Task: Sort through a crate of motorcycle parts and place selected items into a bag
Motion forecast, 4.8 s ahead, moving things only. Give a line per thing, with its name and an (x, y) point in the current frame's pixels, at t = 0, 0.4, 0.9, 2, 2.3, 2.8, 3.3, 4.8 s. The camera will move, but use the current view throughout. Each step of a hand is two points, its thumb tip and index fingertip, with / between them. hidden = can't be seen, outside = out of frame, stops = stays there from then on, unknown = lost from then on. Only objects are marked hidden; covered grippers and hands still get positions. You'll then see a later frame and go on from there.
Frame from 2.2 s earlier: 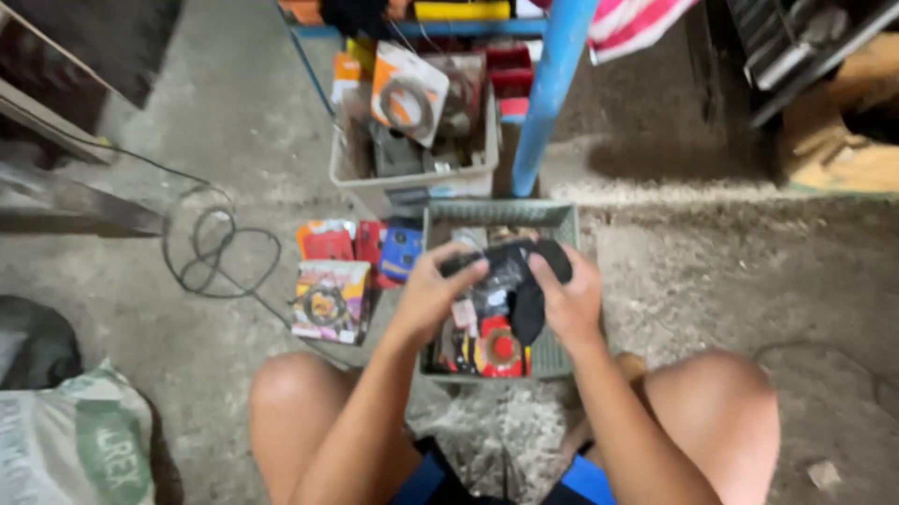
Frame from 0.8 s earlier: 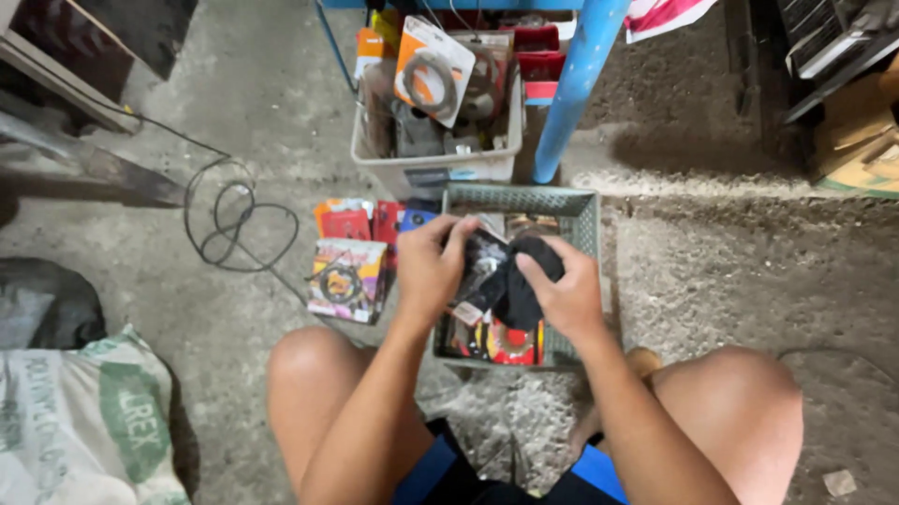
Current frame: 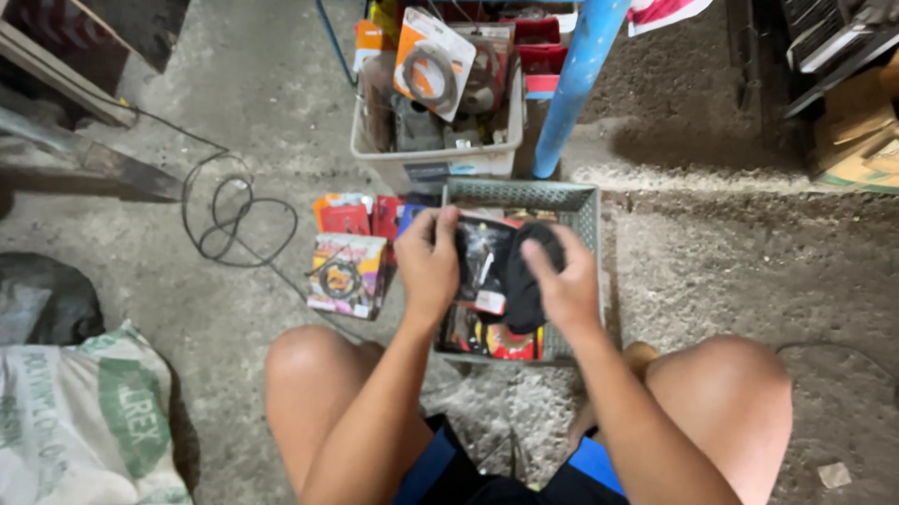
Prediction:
black and red blister pack of a motorcycle part: (483, 262) (487, 284) (493, 279) (482, 254) (491, 251) (520, 271) (508, 265) (497, 274)
black cloth rag: (528, 278) (523, 290) (529, 289) (527, 293) (531, 293) (557, 277) (537, 286) (532, 273)
left hand: (451, 211)/(462, 224) (501, 252)/(491, 221) (481, 237)/(477, 248) (443, 217)/(453, 230) (452, 217)/(465, 227) (505, 253)/(504, 255) (495, 240)/(490, 250) (498, 233)/(495, 215)
right hand: (525, 245)/(527, 236) (507, 265)/(513, 269) (512, 271)/(516, 255) (521, 262)/(524, 247) (537, 251)/(541, 242) (555, 245)/(570, 213) (526, 261)/(530, 252) (522, 245)/(526, 239)

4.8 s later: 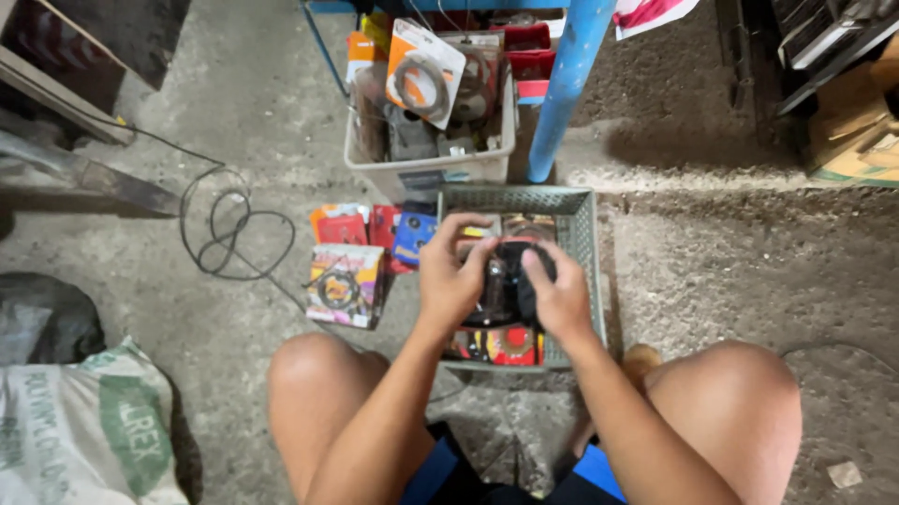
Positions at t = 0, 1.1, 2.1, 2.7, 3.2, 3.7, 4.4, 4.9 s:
black and red blister pack of a motorcycle part: (497, 283) (499, 333) (502, 268) (520, 247) (516, 244) (515, 250) (514, 254) (522, 250)
black cloth rag: (532, 281) (532, 231) (537, 343) (544, 321) (559, 256) (545, 260) (562, 286) (564, 304)
left hand: (497, 242)/(494, 224) (511, 266)/(522, 227) (484, 225)/(468, 199) (487, 233)/(485, 215) (500, 240)/(489, 214) (500, 246)/(491, 220) (499, 234)/(503, 223) (506, 238)/(495, 214)
right hand: (522, 253)/(525, 247) (535, 233)/(529, 200) (512, 261)/(519, 247) (545, 240)/(549, 237) (541, 251)/(551, 228) (532, 261)/(540, 242) (551, 256)/(562, 244) (526, 262)/(550, 250)

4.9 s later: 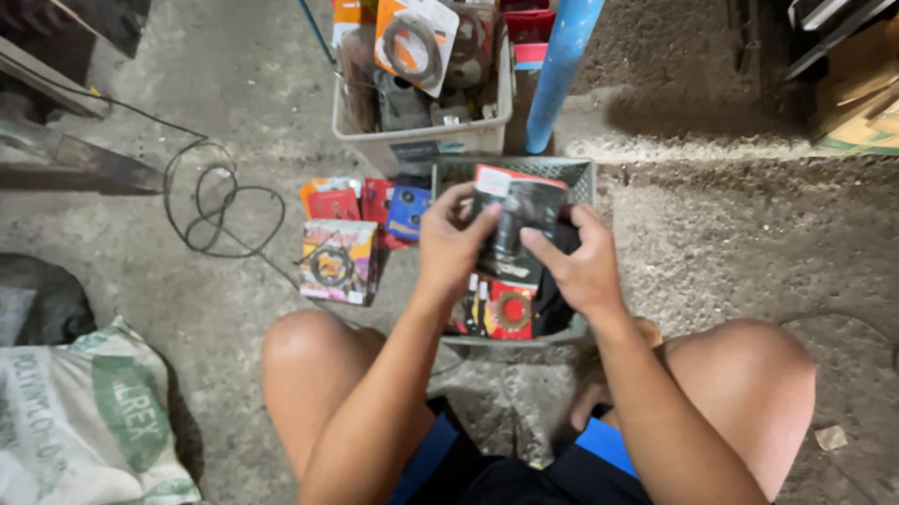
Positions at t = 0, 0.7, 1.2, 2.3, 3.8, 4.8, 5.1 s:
black and red blister pack of a motorcycle part: (514, 224) (519, 229) (518, 231) (518, 222) (457, 209) (464, 211) (448, 213)
black cloth rag: (558, 281) (553, 291) (551, 292) (564, 247) (480, 278) (495, 268) (510, 284)
left hand: (498, 212)/(486, 186) (504, 215)/(494, 189) (503, 217)/(493, 189) (490, 211)/(497, 190) (417, 192)/(475, 182) (424, 195)/(487, 183) (406, 199)/(467, 183)
right hand: (519, 237)/(544, 224) (523, 230)/(535, 231) (527, 233)/(538, 234) (541, 214)/(576, 191) (457, 278)/(459, 265) (478, 265)/(481, 258) (489, 251)/(493, 240)

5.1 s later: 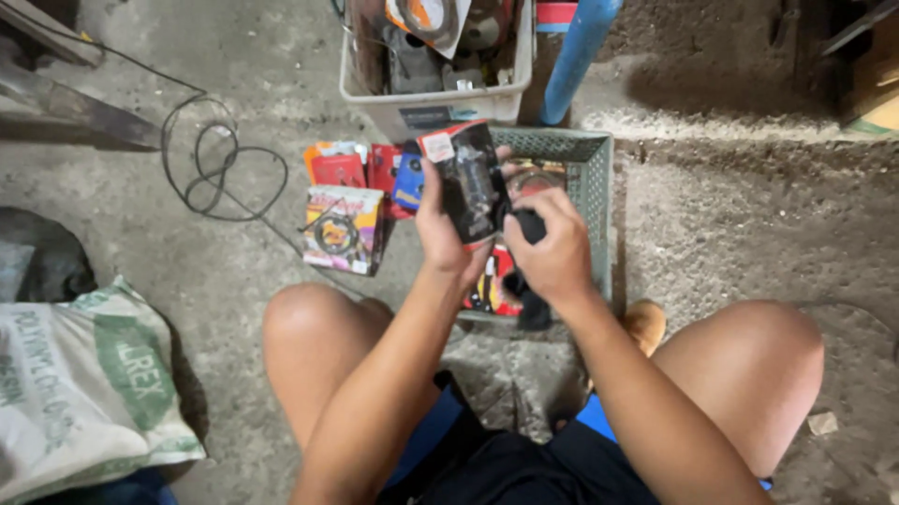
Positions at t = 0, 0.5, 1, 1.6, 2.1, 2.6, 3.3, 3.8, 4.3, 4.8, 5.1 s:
black and red blister pack of a motorcycle part: (466, 181) (465, 180) (463, 185) (469, 186) (519, 180) (507, 192) (521, 216) (518, 215) (494, 199) (500, 202) (509, 205)
black cloth rag: (528, 260) (506, 251) (510, 256) (530, 254) (534, 268) (549, 281) (569, 236) (567, 242) (591, 250) (657, 267) (703, 275)
left hand: (422, 163)/(488, 149) (416, 167)/(483, 151) (413, 175)/(480, 157) (424, 172)/(487, 155) (460, 161)/(486, 122) (455, 154)/(522, 158) (524, 194)/(547, 159) (510, 186)/(535, 156) (461, 157)/(516, 137) (472, 164)/(518, 139) (481, 165)/(529, 146)
right hand: (508, 223)/(512, 212) (482, 249)/(485, 240) (475, 256)/(476, 245) (512, 226)/(515, 216) (527, 219)/(521, 216) (531, 229)/(534, 244) (531, 219)/(552, 187) (540, 223)/(552, 204) (566, 216)/(583, 212) (659, 209)/(672, 203) (709, 213)/(723, 211)

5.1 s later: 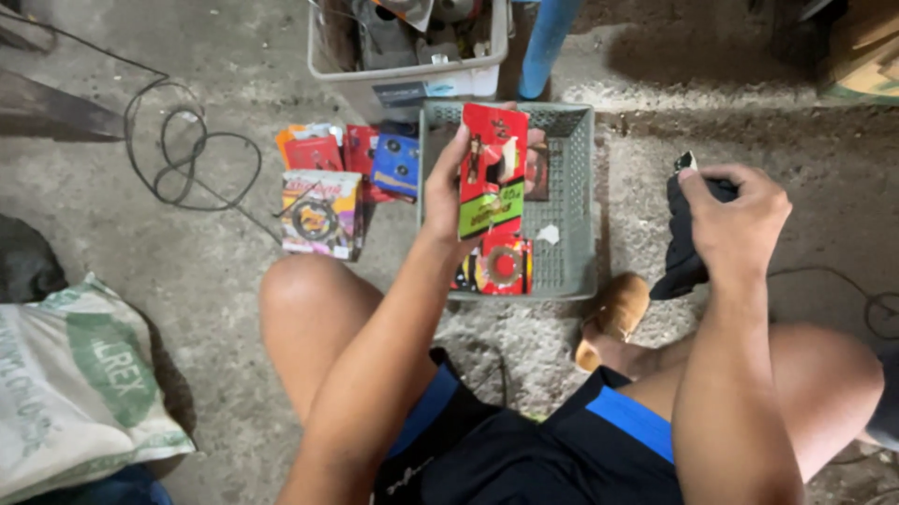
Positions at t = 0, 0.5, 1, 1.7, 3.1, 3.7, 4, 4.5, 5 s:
black and red blister pack of a motorcycle part: (492, 173) (545, 179) (594, 170) (571, 172) (460, 182) (468, 190) stops
black cloth rag: (685, 238) (659, 242) (684, 243) (654, 240) (488, 229) (492, 235) (495, 237) (495, 242) (493, 245)
left hand: (462, 130)/(511, 110) (530, 137)/(572, 128) (585, 123)/(623, 134) (560, 127)/(594, 128) (463, 141)/(463, 129) (468, 151)/(473, 133) (482, 149)/(485, 136) (476, 151)/(489, 141) (456, 149)/(490, 151)
right hand: (691, 176)/(704, 173) (666, 190)/(675, 187) (685, 195)/(697, 196) (648, 195)/(682, 164) (459, 222)/(467, 200) (471, 227)/(480, 211) (476, 228)/(479, 214) (472, 229)/(478, 218) (473, 233)/(474, 224)

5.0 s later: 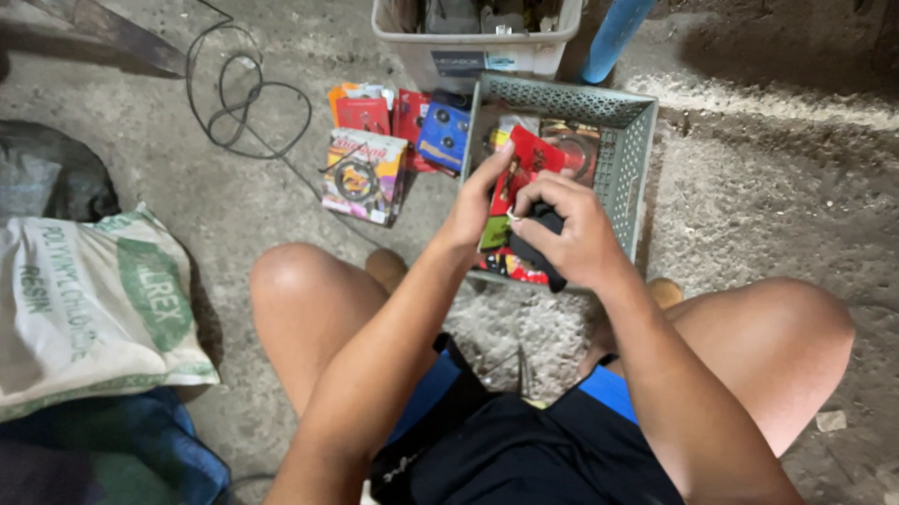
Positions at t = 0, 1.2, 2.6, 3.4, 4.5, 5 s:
black and red blister pack of a motorcycle part: (520, 180) (511, 166) (581, 190) (536, 208) (561, 198) (573, 196)
black cloth rag: (535, 243) (563, 231) (654, 244) (569, 235) (594, 235) (593, 252)
left hand: (511, 133)/(547, 138) (496, 130)/(516, 95) (582, 137)/(597, 143) (546, 165)/(561, 155) (565, 147)/(591, 146) (585, 158)/(597, 136)
right hand: (515, 227)/(517, 217) (570, 178)/(565, 173) (662, 196)/(660, 195) (554, 201)/(556, 182) (577, 205)/(583, 202) (588, 205)/(586, 205)

